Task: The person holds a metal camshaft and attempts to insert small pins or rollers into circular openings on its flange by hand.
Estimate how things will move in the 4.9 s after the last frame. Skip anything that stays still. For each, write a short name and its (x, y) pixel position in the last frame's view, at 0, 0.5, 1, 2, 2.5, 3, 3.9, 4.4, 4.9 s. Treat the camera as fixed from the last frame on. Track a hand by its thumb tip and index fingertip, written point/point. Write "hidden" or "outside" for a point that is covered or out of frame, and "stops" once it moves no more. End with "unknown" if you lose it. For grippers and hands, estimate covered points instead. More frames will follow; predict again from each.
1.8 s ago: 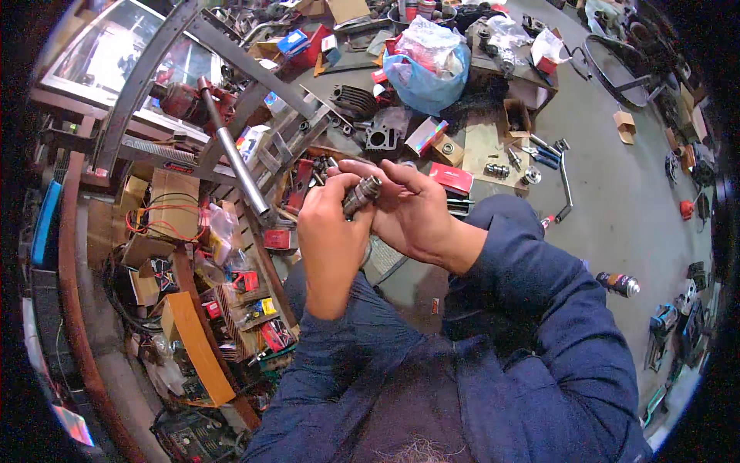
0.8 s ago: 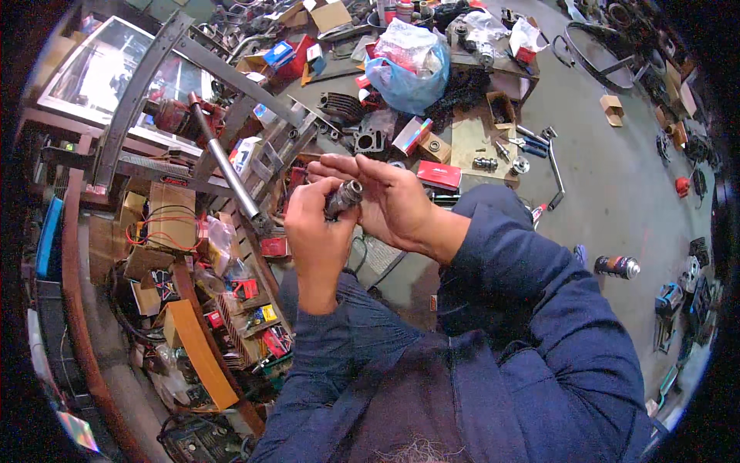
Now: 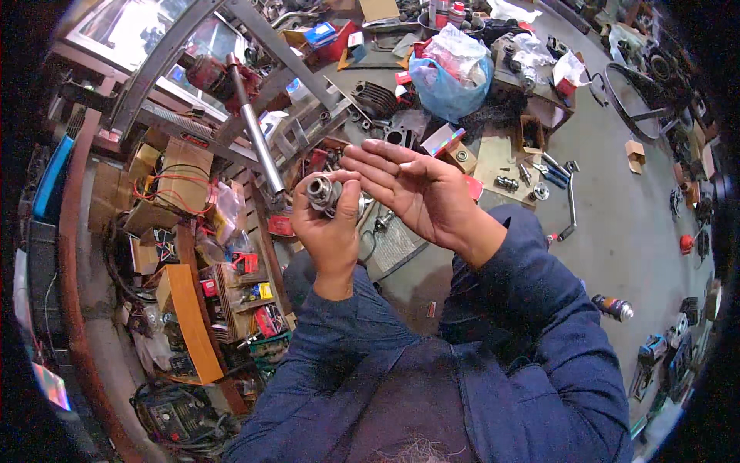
steel camshaft: (323, 194) (320, 185) (316, 188) (301, 203) (305, 205) (306, 204) (336, 203) (347, 206) (343, 202)
left hand: (351, 185)/(326, 175) (345, 177)/(334, 170) (340, 178)/(327, 172) (315, 198)/(297, 184) (320, 199)/(303, 185) (322, 196)/(305, 184) (361, 193)/(344, 184) (372, 196)/(357, 188) (367, 194)/(353, 187)
right hand: (406, 166)/(361, 143) (394, 167)/(366, 143) (417, 161)/(379, 126) (422, 158)/(381, 129) (400, 164)/(369, 135) (390, 162)/(360, 145) (397, 152)/(363, 149) (411, 153)/(366, 148) (407, 162)/(366, 147)

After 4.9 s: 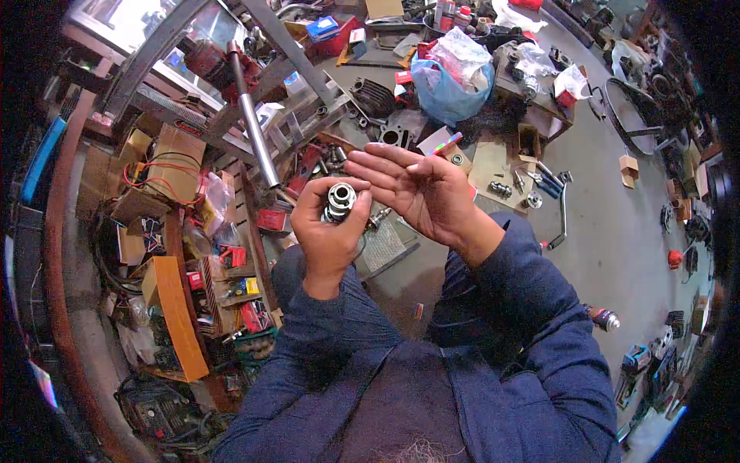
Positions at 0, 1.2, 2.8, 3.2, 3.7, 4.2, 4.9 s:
steel camshaft: (339, 201) (381, 166) (374, 145) (407, 129) (386, 127) (399, 132) (357, 139)
left hand: (363, 194)/(350, 186) (393, 168)/(379, 152) (383, 138)/(366, 134) (415, 135)/(398, 125) (396, 136)/(380, 120) (416, 136)/(405, 124) (379, 139)/(381, 142)
right hand: (408, 164)/(365, 146) (396, 149)/(383, 126) (377, 134)/(364, 112) (414, 132)/(396, 100) (390, 136)/(367, 97) (407, 143)/(380, 96) (418, 113)/(409, 116)

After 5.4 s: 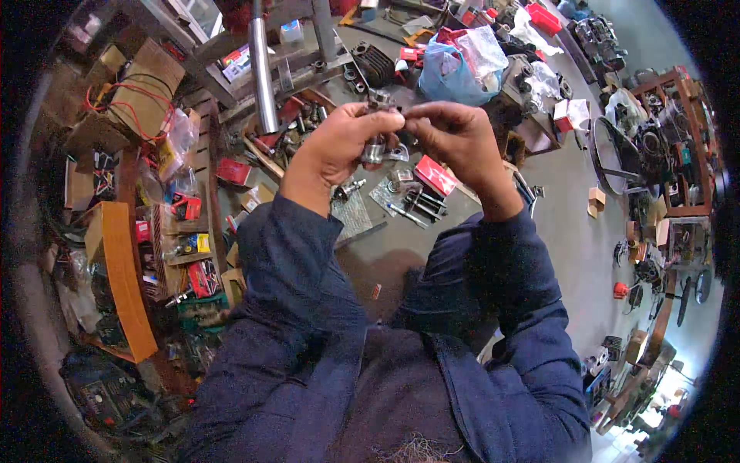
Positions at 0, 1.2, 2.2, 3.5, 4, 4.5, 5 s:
steel camshaft: (377, 127) (384, 111) (403, 105) (402, 107) (391, 112) (406, 147) (407, 148)
left hand: (393, 121)/(396, 122) (407, 116)/(403, 112) (404, 119)/(396, 96) (406, 122)/(396, 100) (398, 123)/(391, 98) (432, 147)/(421, 135) (423, 147)/(412, 138)
right hand: (410, 124)/(405, 114) (415, 128)/(410, 121) (421, 116)/(420, 114) (424, 117)/(420, 110) (469, 98)/(443, 92) (499, 98)/(424, 76) (465, 100)/(403, 86)

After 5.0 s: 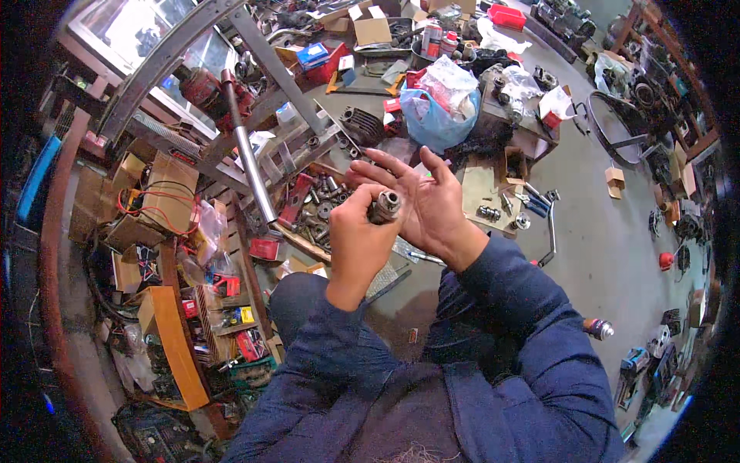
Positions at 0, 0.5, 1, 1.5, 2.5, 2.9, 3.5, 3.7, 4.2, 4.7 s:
steel camshaft: (385, 207) (331, 202) (331, 203) (331, 207) (357, 219) (360, 219) (360, 219) (362, 217) (358, 208) (355, 205)
tiny metal pin: hidden (369, 181) (369, 200) (370, 207) (376, 216) (376, 215) (380, 209) (379, 209) (373, 203) (368, 204)
left hand: (398, 202)/(387, 197) (351, 188)/(339, 187) (356, 194)/(346, 191) (365, 207)/(354, 198) (383, 233)/(372, 214) (384, 233)/(370, 214) (384, 235)/(369, 207) (379, 230)/(370, 203) (365, 211)/(365, 197) (359, 220)/(360, 195)
right hand: (422, 147)/(366, 154) (379, 186)/(373, 182) (379, 208)/(377, 194) (381, 217)/(381, 204) (381, 217)/(379, 212) (378, 221)/(378, 217) (381, 211)/(386, 213) (383, 212)/(386, 212) (379, 209)/(378, 203) (374, 211)/(373, 202)

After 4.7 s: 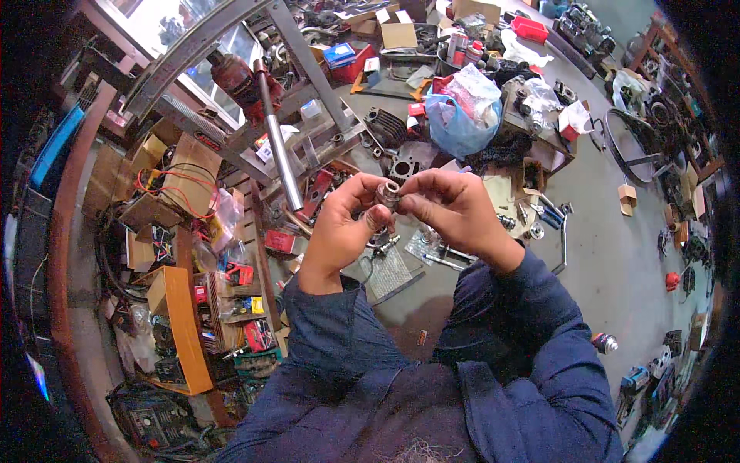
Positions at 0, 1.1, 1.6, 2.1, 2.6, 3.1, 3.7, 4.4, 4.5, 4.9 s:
steel camshaft: (386, 198) (395, 207) (392, 203) (382, 197) (375, 212) (375, 220) (383, 222) (372, 223) (372, 224) (373, 199)
tiny metal pin: (399, 198) (410, 204) (406, 197) (396, 198) (391, 214) (395, 217) (407, 210) (406, 207) (404, 207) (411, 200)
left hand: (391, 212)/(390, 189) (404, 229)/(396, 196) (404, 222)/(395, 189) (387, 217)/(388, 185) (376, 247)/(390, 197) (381, 253)/(391, 209) (377, 247)/(395, 210) (383, 254)/(374, 205) (383, 255)/(373, 204) (408, 212)/(389, 182)
right hand: (405, 205)/(403, 196) (414, 209)/(412, 213) (406, 199)/(407, 202) (406, 211)/(403, 196) (402, 232)/(401, 214) (404, 232)/(404, 215) (410, 212)/(412, 211) (409, 211)/(407, 213) (409, 211)/(407, 213) (411, 201)/(407, 203)

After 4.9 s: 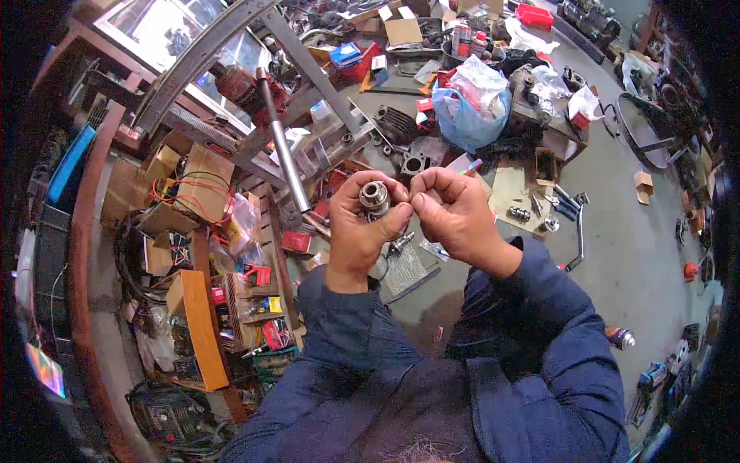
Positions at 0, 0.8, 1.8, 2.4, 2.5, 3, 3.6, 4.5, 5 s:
steel camshaft: (373, 198) (373, 203) (387, 200) (389, 197) (390, 196) (383, 195) (382, 190) (388, 195) (397, 198)
tiny metal pin: (410, 198) (405, 202) (408, 198) (410, 193) (410, 192) (402, 192) (398, 186) (407, 191) (415, 195)
right hand: (411, 198)/(408, 201) (410, 214)/(410, 200) (407, 204)/(407, 201) (412, 193)/(414, 194) (411, 193)/(414, 194) (407, 199)/(406, 195) (406, 198)/(404, 184) (412, 197)/(411, 193) (416, 201)/(415, 200)

